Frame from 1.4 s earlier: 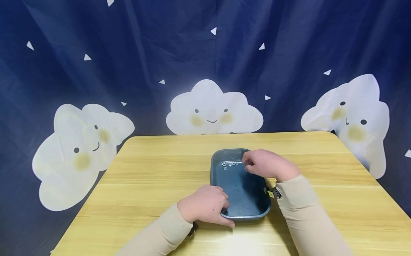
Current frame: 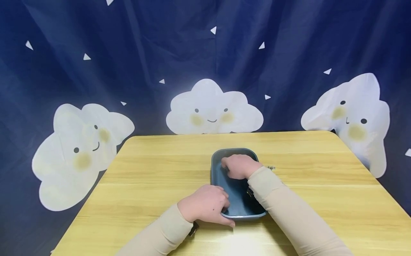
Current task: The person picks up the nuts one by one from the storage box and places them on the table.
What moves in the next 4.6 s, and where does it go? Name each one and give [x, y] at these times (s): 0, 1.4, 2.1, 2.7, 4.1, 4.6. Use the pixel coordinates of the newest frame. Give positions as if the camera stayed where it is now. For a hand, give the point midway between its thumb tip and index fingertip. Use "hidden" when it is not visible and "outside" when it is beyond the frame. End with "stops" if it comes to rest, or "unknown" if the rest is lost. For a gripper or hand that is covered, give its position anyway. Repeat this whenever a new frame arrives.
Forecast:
small silver hex nut: hidden [226, 172] [226, 170] [231, 165] [269, 161] [273, 166]
right hand: [225, 171] [230, 175] [229, 173] [234, 168] [271, 161] [276, 166]

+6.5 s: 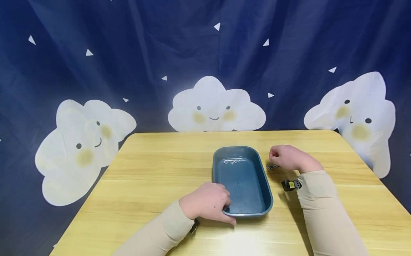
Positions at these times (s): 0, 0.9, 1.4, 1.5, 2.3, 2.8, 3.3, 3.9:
small silver hex nut: [225, 161] [225, 161] [225, 161] [225, 161] [225, 161] [225, 161] [231, 169] [234, 173]
right hand: [272, 160] [253, 162] [237, 165] [235, 165] [228, 165] [227, 167] [232, 172] [235, 177]

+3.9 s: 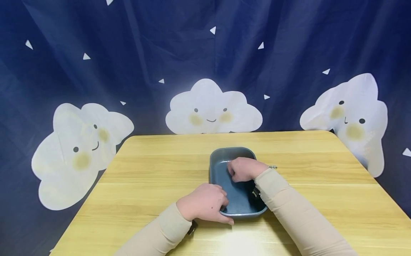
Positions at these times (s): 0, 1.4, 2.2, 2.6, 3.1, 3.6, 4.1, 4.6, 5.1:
small silver hex nut: [231, 174] [243, 161] [260, 164] [260, 165] [261, 165] [261, 166] hidden hidden hidden
right hand: [233, 178] [246, 163] [261, 163] [262, 165] [261, 163] [259, 159] [250, 158] [234, 161] [232, 167]

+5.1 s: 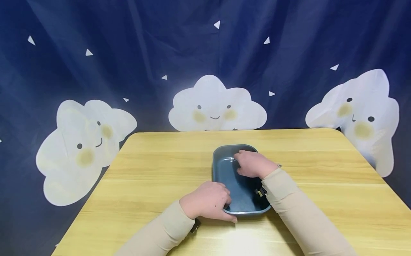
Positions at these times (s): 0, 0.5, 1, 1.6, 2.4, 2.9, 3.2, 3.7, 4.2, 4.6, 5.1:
small silver hex nut: hidden hidden hidden [236, 166] [236, 178] [235, 175] [234, 170] [239, 162] [259, 154] [267, 156] [267, 163]
right hand: [236, 165] [237, 168] [236, 167] [238, 170] [238, 181] [238, 177] [236, 171] [241, 164] [261, 155] [268, 156] [269, 162]

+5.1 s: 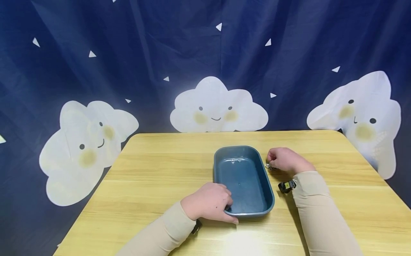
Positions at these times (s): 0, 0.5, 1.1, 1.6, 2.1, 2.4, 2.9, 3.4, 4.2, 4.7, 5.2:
small silver hex nut: [233, 162] [233, 162] [233, 162] [233, 162] [233, 162] [233, 162] [233, 162] [233, 163] [234, 164] [236, 169] [237, 173]
right hand: [270, 163] [270, 164] [269, 159] [261, 156] [248, 159] [241, 161] [236, 164] [234, 165] [234, 169] [236, 172] [240, 174]

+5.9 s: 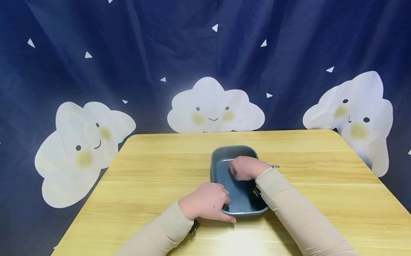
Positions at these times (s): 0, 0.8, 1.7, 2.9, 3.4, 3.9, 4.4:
small silver hex nut: [234, 175] [233, 171] [243, 162] [267, 158] [269, 163] stops
right hand: [236, 175] [235, 171] [244, 162] [267, 158] [270, 162] [270, 163] [269, 158]

